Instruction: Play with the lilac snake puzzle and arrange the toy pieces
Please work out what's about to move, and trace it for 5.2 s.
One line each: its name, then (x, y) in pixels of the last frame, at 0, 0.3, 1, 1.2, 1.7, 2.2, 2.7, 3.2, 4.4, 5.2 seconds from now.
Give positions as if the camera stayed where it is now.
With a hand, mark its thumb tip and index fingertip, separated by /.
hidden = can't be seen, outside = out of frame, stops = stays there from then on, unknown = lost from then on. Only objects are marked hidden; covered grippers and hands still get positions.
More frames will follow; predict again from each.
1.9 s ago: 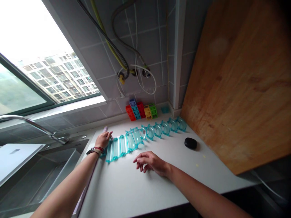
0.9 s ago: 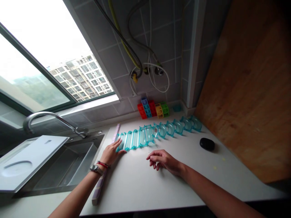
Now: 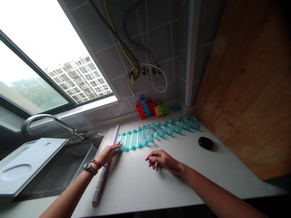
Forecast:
left hand: (121, 151)/(124, 145) (122, 152)/(123, 145) (150, 166)/(151, 153) (146, 165)/(147, 157) (144, 166)/(146, 159) (144, 164)/(146, 160) (144, 164)/(146, 160) (142, 163)/(145, 156) (151, 183)/(143, 152) (148, 184)/(143, 154)
right hand: (149, 159)/(146, 162) (149, 160)/(147, 162) (153, 153)/(150, 154) (146, 157)/(146, 157) (148, 110)/(148, 105) (153, 110)/(153, 107) unknown

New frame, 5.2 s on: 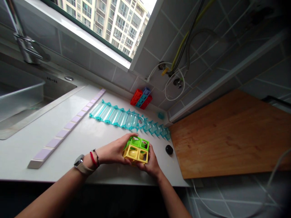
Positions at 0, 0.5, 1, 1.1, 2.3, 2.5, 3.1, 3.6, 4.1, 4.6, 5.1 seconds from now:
yellow cube: hidden hidden hidden (161, 166) (159, 143) stops
green cube: hidden hidden hidden (149, 157) (139, 155) (137, 153) (143, 153) (165, 140) (154, 140) (155, 141) (151, 141)
yellow cube: (132, 153) (123, 141) stops
green cube: (135, 142) (125, 131) stops
yellow and green cube pair: hidden (145, 153) (150, 168) (152, 173) (147, 166) (146, 164) (147, 167) (147, 165) (145, 163) (146, 164) (142, 163)
left hand: (131, 162)/(138, 136) (124, 149)/(127, 124) (152, 163)/(151, 142) (153, 166)/(147, 143) (151, 159)/(144, 152) (149, 156)/(142, 150) (151, 161)/(145, 152) (151, 173)/(150, 155) (149, 170)/(149, 161) (149, 170)/(149, 162) (133, 143)/(132, 133)
right hand: (136, 167)/(144, 144) (149, 158)/(154, 144) (164, 153)/(155, 147) (165, 158)/(150, 154) (158, 138)/(162, 138) (162, 143)/(165, 138) (154, 168)/(153, 149) (163, 142)/(160, 136) (156, 144)/(152, 134) (159, 146)/(155, 137) (147, 139)/(141, 128)

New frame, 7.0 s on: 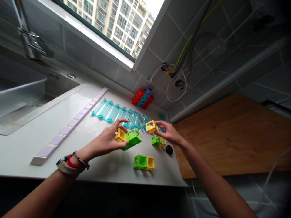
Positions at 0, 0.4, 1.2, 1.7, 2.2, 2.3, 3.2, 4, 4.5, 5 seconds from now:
yellow cube: (151, 127) (151, 140) (155, 139) stops
green cube: (134, 137) (131, 133) (148, 129) (147, 140) (148, 139) (148, 139) (151, 138) stops
yellow and green cube pair: (123, 139) (121, 135) (127, 140) (128, 134) (138, 134) (140, 131) (137, 138) (144, 137) stops
yellow and green cube pair: (144, 162) (144, 162) (144, 162) (144, 162) (144, 162) (144, 162) (144, 162) (118, 137) (127, 135) (134, 135)
left hand: (127, 142)/(128, 123) (126, 139)/(126, 121) (130, 144)/(133, 125) (131, 140)/(127, 117) (137, 143)/(130, 119) (139, 144)/(134, 123) (129, 142)/(137, 130) (110, 113)/(115, 117) (122, 139)/(128, 130) (147, 118)/(150, 111)
right hand: (153, 133)/(153, 125) (152, 146)/(151, 132) (147, 138)/(145, 126) (143, 147)/(142, 129) (137, 140)/(138, 122) (140, 135)/(143, 117) (153, 163)/(151, 149) (121, 145)/(122, 132) (129, 161)/(127, 157) (124, 160)/(125, 152)

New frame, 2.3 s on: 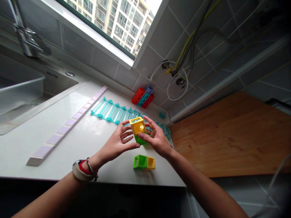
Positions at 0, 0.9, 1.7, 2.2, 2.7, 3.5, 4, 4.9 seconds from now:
yellow and green cube pair: (140, 131) (137, 137) (144, 136) stops
yellow and green cube pair: (144, 162) (144, 162) (117, 137) (126, 135) (132, 134) stops
purple-blue cube: (149, 90) (149, 90) (149, 90) (149, 90) (149, 90) (147, 88) (144, 80) (117, 139)
red cube: (151, 97) (151, 97) (151, 97) (151, 97) (151, 97) (150, 95) (150, 93) (132, 123)
teal cube: (146, 95) (146, 95) (146, 95) (146, 95) (146, 95) (144, 95) (138, 94) (119, 121)
orange cube: (141, 91) (141, 91) (141, 91) (141, 91) (141, 91) (138, 93) (130, 90) (92, 143)
red cube: (148, 101) (148, 101) (148, 101) (148, 101) (148, 101) (147, 100) (146, 101) (127, 131)
red cube: (145, 105) (145, 105) (145, 105) (145, 105) (145, 105) (143, 104) (140, 107) (107, 160)
orange and teal cube block: (138, 100) (138, 100) (138, 100) (138, 100) (138, 100) (137, 100) (132, 103) (93, 163)
left hand: (139, 144)/(133, 122) (129, 142)/(137, 130) (109, 113)/(114, 117) (121, 139)/(128, 130) (147, 117)/(150, 110) (145, 95)/(143, 89) (140, 94)/(137, 84) (104, 151)/(104, 135)
right hand: (139, 135)/(142, 116) (153, 163)/(151, 149) (120, 145)/(121, 132) (129, 161)/(127, 157) (123, 160)/(125, 152) (127, 155)/(126, 156) (130, 152)/(127, 154) (100, 146)/(107, 121)

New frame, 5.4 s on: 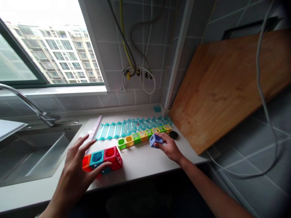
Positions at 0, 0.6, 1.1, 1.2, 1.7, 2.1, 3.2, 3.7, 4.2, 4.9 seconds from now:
purple-blue cube: (156, 141) (175, 136) (168, 135) stops
red cube: (111, 154) (111, 154) (111, 154) (111, 154) (111, 154) (111, 155) (161, 137) stops
teal cube: (97, 158) (97, 158) (97, 158) (97, 158) (97, 158) (102, 156) (115, 155) (129, 151) (132, 148) (154, 139)
red cube: (115, 160) (115, 160) (115, 160) (115, 160) (115, 160) (117, 159) (123, 155) (134, 153) (138, 159) (138, 155)
red cube: (118, 165) (118, 165) (118, 165) (118, 165) (118, 165) (120, 164) (125, 163) (132, 163) (140, 163) (139, 162)
orange and teal cube block: (100, 170) (100, 170) (100, 170) (100, 170) (100, 170) (105, 169) (115, 165) (128, 163) (128, 163) (127, 157)
left hand: (109, 162)/(99, 142) (155, 143)/(155, 133) (152, 145)/(153, 134) (152, 145)/(153, 134) (112, 171)/(118, 161) (111, 161)/(108, 142) (119, 160)/(123, 146) (130, 156)/(134, 132) (131, 157)/(134, 132) (131, 159)/(135, 134)
right hand: (154, 143)/(153, 133) (172, 138)/(171, 132) (167, 139)/(164, 132) (166, 139)/(164, 132) (163, 139)/(162, 130) (106, 166)/(107, 145) (160, 141)/(159, 133) (126, 160)/(126, 145) (132, 153)/(133, 141) (154, 143)/(151, 131)

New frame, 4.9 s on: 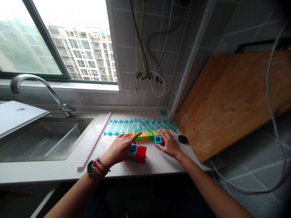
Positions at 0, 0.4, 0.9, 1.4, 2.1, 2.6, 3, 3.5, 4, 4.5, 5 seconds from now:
orange cube: hidden (122, 146) (143, 133) (151, 142) stops
red cube: (141, 152) (140, 157) (141, 154) (140, 153) (140, 153) (139, 155) (145, 143) (145, 137) (143, 135) (133, 137) (137, 141)
red cube: (141, 160) (141, 162) (142, 162) (141, 161) (141, 161) (146, 152) (150, 145) (144, 144) (145, 142) stops
orange and teal cube block: (131, 153) (128, 155) (128, 152) (127, 153) (127, 153) (129, 154) (129, 155) (127, 155) stops
left hand: (135, 155)/(141, 133) (127, 157)/(124, 136) (130, 156)/(128, 144) (125, 155)/(119, 134) (154, 141)/(155, 128) (133, 162)/(136, 144) (132, 160)/(135, 145) (131, 159)/(133, 143) (144, 140)/(147, 134) (136, 140)/(137, 134) (137, 145)/(139, 137)
right hand: (157, 144)/(155, 133) (130, 150)/(130, 140) (142, 136)/(142, 129) (158, 147)/(157, 130) (160, 145)/(158, 130) (138, 163)/(137, 147) (145, 148)/(144, 137) (146, 141)/(141, 132) (145, 145)/(145, 134) (146, 146)/(146, 132) (148, 147)/(148, 135)

